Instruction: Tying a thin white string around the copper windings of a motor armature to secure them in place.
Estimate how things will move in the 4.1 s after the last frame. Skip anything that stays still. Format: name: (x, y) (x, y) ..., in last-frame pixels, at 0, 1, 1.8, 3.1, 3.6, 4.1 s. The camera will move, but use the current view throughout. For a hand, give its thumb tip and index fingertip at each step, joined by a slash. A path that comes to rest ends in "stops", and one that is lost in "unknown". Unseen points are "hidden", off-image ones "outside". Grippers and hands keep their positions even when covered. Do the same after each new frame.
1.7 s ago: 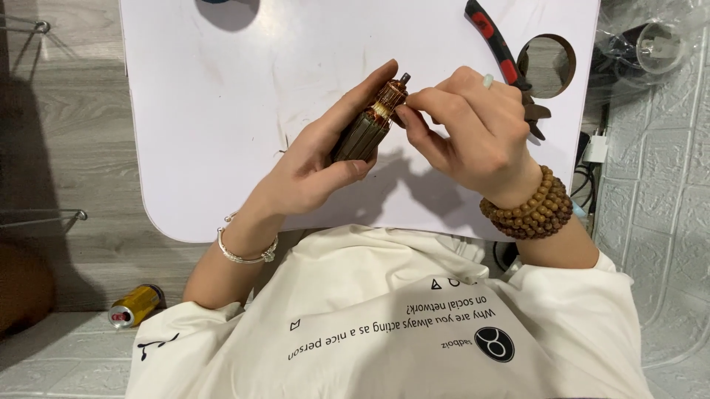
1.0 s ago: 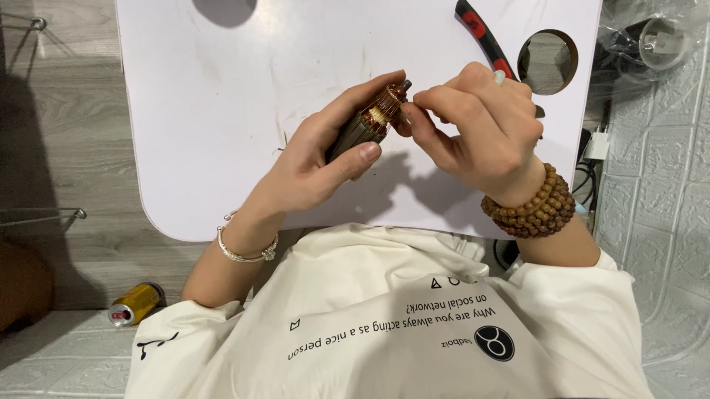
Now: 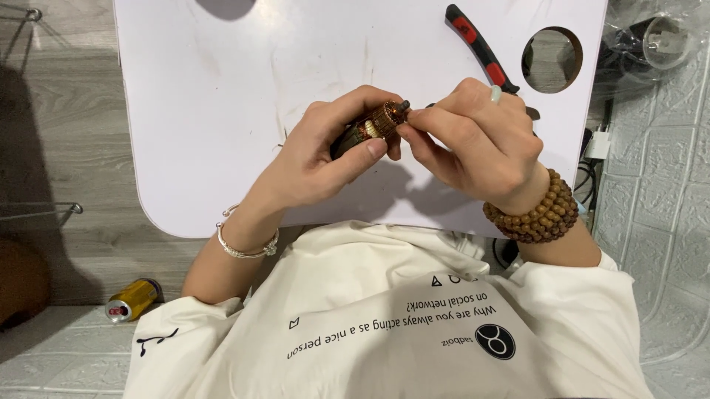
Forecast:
copper-wound motor armature: (362, 133) (355, 150) (360, 165) (362, 115) (370, 115) (375, 117)
thin copper wire strand: (406, 119) (408, 133) (401, 139) (395, 119) (391, 124) (389, 130)
left hand: (385, 141)/(404, 117) (379, 160)/(399, 141) (383, 177)/(403, 168) (378, 119)/(386, 105) (368, 127)/(398, 106) (372, 131)/(403, 98)
right hand: (408, 122)/(418, 113) (410, 130)/(421, 127) (398, 133)/(409, 132) (410, 114)/(406, 114) (408, 131)/(400, 128) (402, 151)/(396, 129)

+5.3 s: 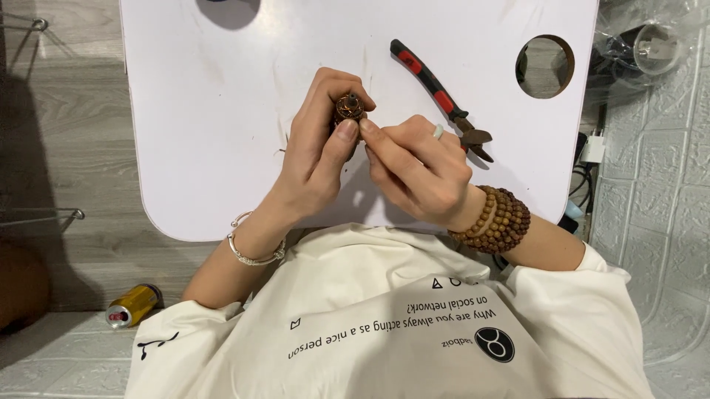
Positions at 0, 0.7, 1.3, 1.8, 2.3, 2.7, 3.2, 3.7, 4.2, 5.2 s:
copper-wound motor armature: (347, 113) (344, 118) (317, 112) (222, 67) (51, 31) (94, 48) (154, 97) (233, 149) (206, 178) (12, 267)
red and black cutting pliers: (457, 117) (457, 117) (435, 112) (495, 115) (526, 118) (517, 126) stops
thin copper wire strand: (362, 123) (368, 136) (342, 116) (324, 102) (301, 93) (258, 81) (267, 97) (298, 93) (296, 98) (263, 121)
left hand: (348, 119)/(369, 107) (357, 121)/(365, 121) (337, 104)/(329, 101) (241, 58)/(239, 63) (62, 6)/(87, 17) (108, 21)/(126, 32) (173, 66)/(177, 66) (261, 118)/(227, 106) (245, 158)/(221, 150) (29, 308)/outside
right hand: (373, 140)/(368, 122) (370, 153)/(369, 143) (353, 149)/(349, 125) (411, 144)/(419, 125) (435, 149)/(437, 122) (315, 108)/(299, 56) (299, 102)/(301, 109) (332, 66)/(329, 76) (344, 53)/(341, 66) (376, 49)/(374, 58)

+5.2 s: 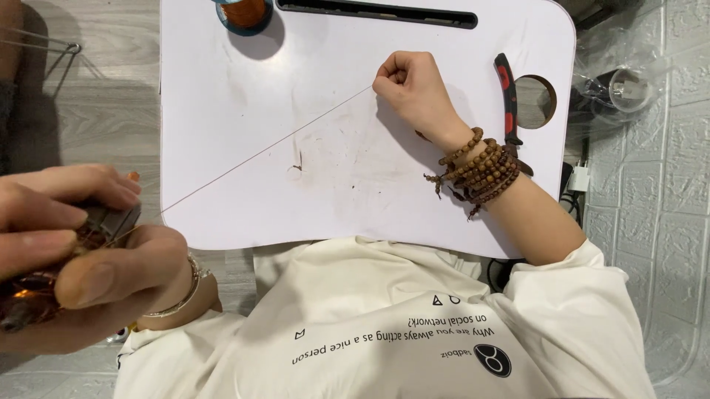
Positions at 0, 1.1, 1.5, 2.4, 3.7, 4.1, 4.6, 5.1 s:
copper-wound motor armature: (67, 253) (242, 141) (291, 161) (321, 160) (315, 141) (303, 133) (303, 136) (291, 141)
thin copper wire strand: (277, 142) (404, 50) (426, 70) (440, 79) (440, 86) (445, 85) stops
left hand: (74, 291)/outside (244, 132)/(263, 131) (264, 131)/(295, 134) (305, 148)/(344, 130) (318, 127)/(328, 119) (309, 129)/(314, 110) (310, 139)/(311, 112) (286, 139)/(264, 116)
right hand: (382, 83)/(379, 91) (304, 163)/(303, 121) (336, 181)/(318, 165) (369, 189)/(354, 174) (366, 190)/(345, 176) (349, 178)/(347, 176) stops

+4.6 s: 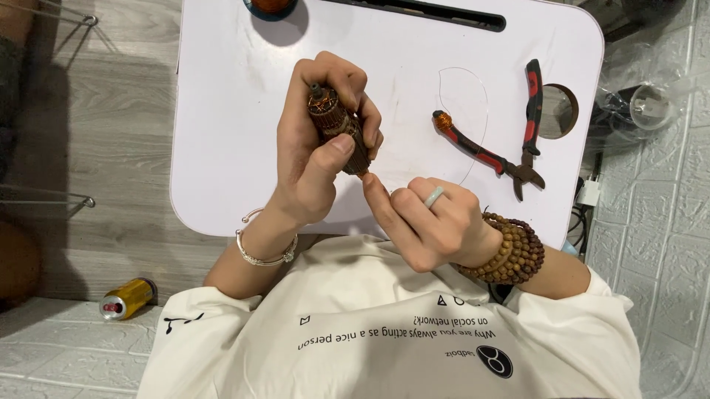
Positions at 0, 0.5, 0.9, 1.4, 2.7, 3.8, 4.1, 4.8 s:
copper-wound motor armature: (338, 129) (325, 133) (318, 138) (333, 131) (361, 124) (395, 131) (413, 112) (388, 145)
thin copper wire strand: (484, 89) (480, 93) (465, 81) (462, 81) (463, 95) (463, 95) (456, 94) (411, 121)
left hand: (347, 133)/(347, 104) (321, 130)/(300, 105) (298, 130)/(286, 101) (322, 114)/(323, 93) (361, 104)/(376, 48) (373, 188)/(408, 81) (389, 190)/(409, 83) (387, 186)/(407, 84)
right hand: (374, 178)/(370, 176) (373, 179)/(369, 175) (376, 175)/(365, 159) (375, 130)/(363, 139) (377, 170)/(369, 170) (389, 161)/(374, 163) (378, 157)/(357, 160) (408, 117)/(420, 111)

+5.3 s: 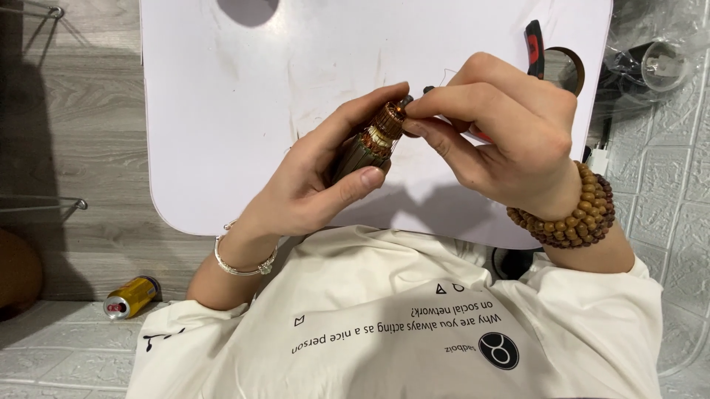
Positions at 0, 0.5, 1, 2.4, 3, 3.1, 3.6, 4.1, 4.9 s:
copper-wound motor armature: (367, 147) (365, 154) (365, 161) (359, 152) (362, 153) (362, 152) (360, 156) (379, 188) (378, 201)
thin copper wire strand: (406, 115) (409, 117) (405, 148) (396, 152) (395, 159) (394, 160) (402, 159) (400, 150) (405, 161)
left hand: (378, 170)/(396, 92) (383, 173)/(403, 102) (390, 171)/(398, 154) (371, 160)/(385, 154) (374, 162)/(395, 139) (374, 166)/(396, 136) (381, 164)/(394, 133) (400, 198)/(409, 173) (393, 206)/(406, 177)
right hand: (406, 114)/(417, 103) (411, 112)/(422, 104) (404, 150)/(414, 131) (408, 143)/(407, 143) (407, 154)/(411, 149) (407, 156)/(409, 153) (414, 157)/(415, 154) (406, 132)/(406, 135) (411, 153)/(416, 150)

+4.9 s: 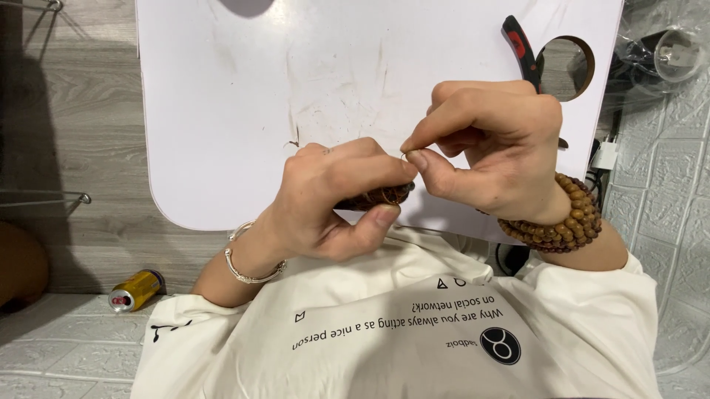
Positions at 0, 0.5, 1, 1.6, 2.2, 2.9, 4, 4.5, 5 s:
copper-wound motor armature: (375, 197) (351, 152) (363, 139) (364, 130) (350, 116) (356, 120) (354, 122) (359, 138) (371, 147)
thin copper wire strand: (403, 156) (399, 153) (386, 151) (379, 137) (369, 148) (380, 149) (386, 141) (415, 107) (440, 82)
left hand: (390, 203)/(403, 173) (375, 160)/(373, 123) (369, 150)/(372, 115) (356, 125)/(380, 90) (330, 99)/(357, 61) (339, 100)/(369, 56) (360, 141)/(380, 61) (368, 153)/(399, 98) (385, 154)/(410, 107)
right hand: (409, 147)/(415, 144) (414, 159)/(419, 153) (399, 172)/(395, 151) (384, 154)/(384, 142) (376, 167)/(375, 153) (396, 149)/(390, 149) (392, 173)/(400, 162) (419, 107)/(432, 108) outside/(486, 11)

